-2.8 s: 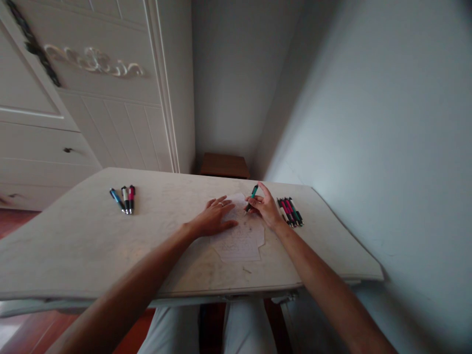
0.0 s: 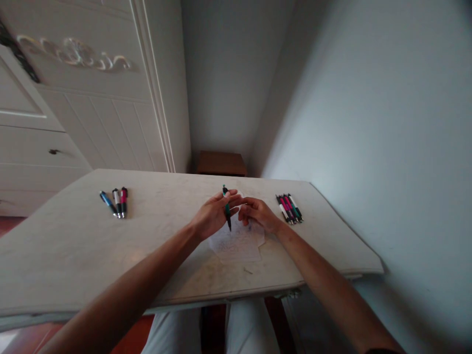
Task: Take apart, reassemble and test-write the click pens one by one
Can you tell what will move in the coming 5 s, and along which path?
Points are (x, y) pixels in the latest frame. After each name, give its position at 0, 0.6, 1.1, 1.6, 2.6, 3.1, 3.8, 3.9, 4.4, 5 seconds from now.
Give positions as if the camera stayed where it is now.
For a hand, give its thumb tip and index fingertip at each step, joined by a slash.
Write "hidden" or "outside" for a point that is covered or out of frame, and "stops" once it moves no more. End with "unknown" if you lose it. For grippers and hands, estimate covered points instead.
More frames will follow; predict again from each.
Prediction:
green click pen: (227, 208) (242, 205) (250, 202) (256, 192) (267, 186) (308, 200) (302, 210) stops
left hand: (232, 195)/(236, 193) (249, 211)/(252, 213) (242, 202)/(245, 204) (240, 201)/(242, 205) (235, 199)/(238, 208) (239, 205)/(239, 215) (242, 210)/(241, 219) (242, 210)/(241, 219) (242, 211)/(240, 221) (222, 196)/(225, 203)
right hand: (241, 208)/(235, 207) (241, 217)/(237, 212) (250, 202)/(247, 201) (257, 195)/(256, 191) (266, 195)/(267, 182) (306, 207)/(308, 205) (303, 211)/(304, 212) (303, 212)/(304, 212) (308, 204)/(304, 206) (229, 206)/(232, 215)

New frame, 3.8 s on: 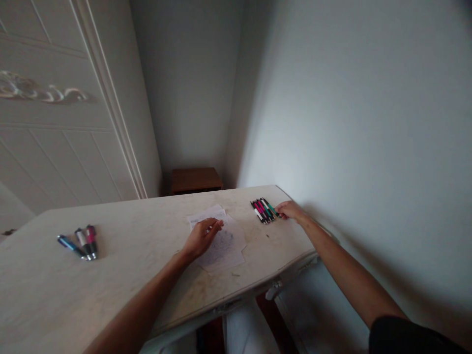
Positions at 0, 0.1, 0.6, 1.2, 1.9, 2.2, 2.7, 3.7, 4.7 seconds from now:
blue click pen (barrel): (71, 246) (71, 246) (71, 246) (71, 246) (67, 247) (66, 248) (44, 266) outside (195, 209)
left hand: (222, 222)/(223, 230) (222, 221)/(223, 230) (223, 222)/(223, 231) (202, 212)/(206, 219) (92, 246)/(89, 241) (79, 249)/(74, 248) (57, 263)/(46, 267) (10, 293)/outside (205, 212)/(201, 208)
right hand: (275, 211)/(276, 212) (275, 212)/(275, 212) (277, 205)/(274, 206) (210, 220)/(215, 228) (214, 219)/(221, 227) (214, 221)/(219, 230) (213, 225)/(221, 232) (215, 229)/(222, 235) (219, 212)/(216, 222)

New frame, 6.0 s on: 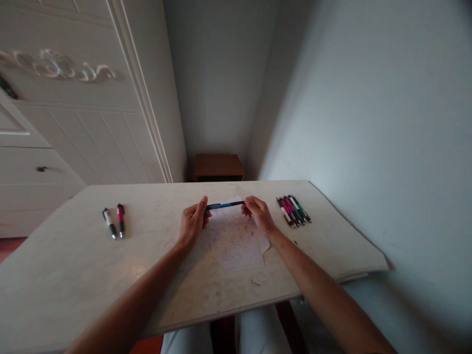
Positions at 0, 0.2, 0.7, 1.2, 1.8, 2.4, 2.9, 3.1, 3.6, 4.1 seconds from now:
left hand: (206, 198)/(209, 217) (207, 198)/(210, 213) (219, 209)/(215, 205) (217, 207)/(214, 206) (216, 208)/(215, 207) (216, 208)/(214, 216) (217, 208)/(211, 216) (217, 209)/(210, 217) (220, 209)/(217, 204) (215, 209)/(215, 215)

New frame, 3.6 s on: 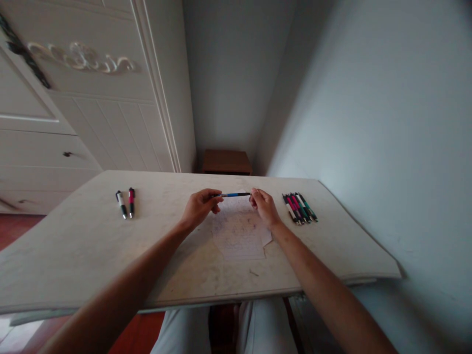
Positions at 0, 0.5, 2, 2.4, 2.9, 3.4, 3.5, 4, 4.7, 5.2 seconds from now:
blue click pen (barrel): (231, 195) (229, 198) (228, 195) (229, 194) (228, 194) (228, 196) (229, 195) (227, 196) (226, 196) (217, 190)
left hand: (224, 198)/(221, 194) (219, 198)/(218, 204) (213, 189)/(214, 204) (220, 195)/(217, 200) (221, 197)/(217, 192) (216, 192)/(215, 198) (221, 197)/(216, 191) (215, 190)/(214, 207) (214, 190)/(211, 208) (210, 191)/(209, 189)

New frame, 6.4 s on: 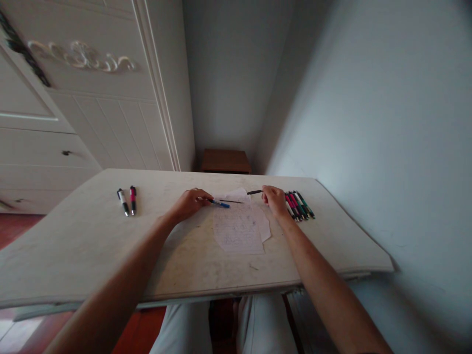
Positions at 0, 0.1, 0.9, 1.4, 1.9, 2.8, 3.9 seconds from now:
black pen grip section: (254, 192) (253, 192) (235, 201) stops
left hand: (209, 201)/(213, 200) (210, 204)/(213, 201) (231, 204)/(232, 201) (229, 203)/(231, 204) (228, 204)/(228, 209) (229, 204)/(233, 204) (228, 198)/(224, 211)
right hand: (263, 186)/(265, 199) (261, 186)/(263, 198) (242, 195)/(242, 209) (241, 198)/(243, 210) (240, 203)/(243, 211) (242, 193)/(247, 209) (249, 192)/(244, 210)

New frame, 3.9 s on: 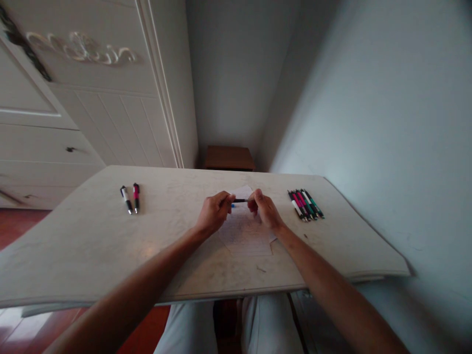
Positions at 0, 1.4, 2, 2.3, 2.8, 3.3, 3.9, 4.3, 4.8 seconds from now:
black pen grip section: (240, 201) (238, 200) (236, 214) stops
left hand: (234, 196)/(230, 210) (233, 196)/(229, 208) (236, 213)/(238, 212) (236, 218)/(238, 209) (226, 197)/(227, 197) (227, 199)/(228, 203) (223, 197)/(225, 195) stops
right hand: (256, 190)/(250, 209) (244, 200)/(245, 205) (263, 196)/(257, 195) (264, 199)/(257, 198) (263, 197)/(258, 195) (264, 195)/(259, 193) (266, 192)/(264, 193) (266, 197)/(259, 193) (266, 197)/(258, 192)

